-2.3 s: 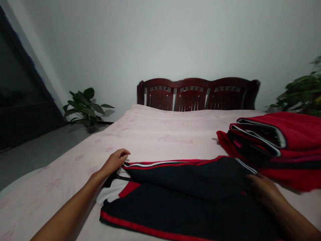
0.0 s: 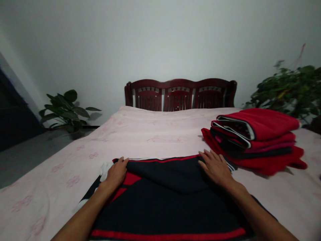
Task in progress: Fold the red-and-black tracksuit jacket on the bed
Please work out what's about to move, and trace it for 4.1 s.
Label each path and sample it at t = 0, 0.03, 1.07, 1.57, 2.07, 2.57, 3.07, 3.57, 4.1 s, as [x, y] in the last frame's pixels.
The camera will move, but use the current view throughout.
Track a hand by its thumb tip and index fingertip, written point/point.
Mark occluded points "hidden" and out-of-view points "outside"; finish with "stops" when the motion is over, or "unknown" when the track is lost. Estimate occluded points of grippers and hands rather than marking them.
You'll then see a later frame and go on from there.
red-and-black tracksuit jacket: [168, 197] [168, 197] [169, 197] [171, 196] [169, 197] [164, 197] [162, 197] [144, 197] [141, 199]
left hand: [123, 167]/[128, 158] [123, 166]/[128, 159] [128, 169]/[134, 161] [147, 167]/[147, 158] [180, 175]/[178, 161] [212, 177]/[205, 166] [212, 177]/[206, 166] unknown
right hand: [200, 162]/[199, 153] [200, 163]/[199, 154] [217, 163]/[218, 155] [220, 169]/[227, 176] unknown

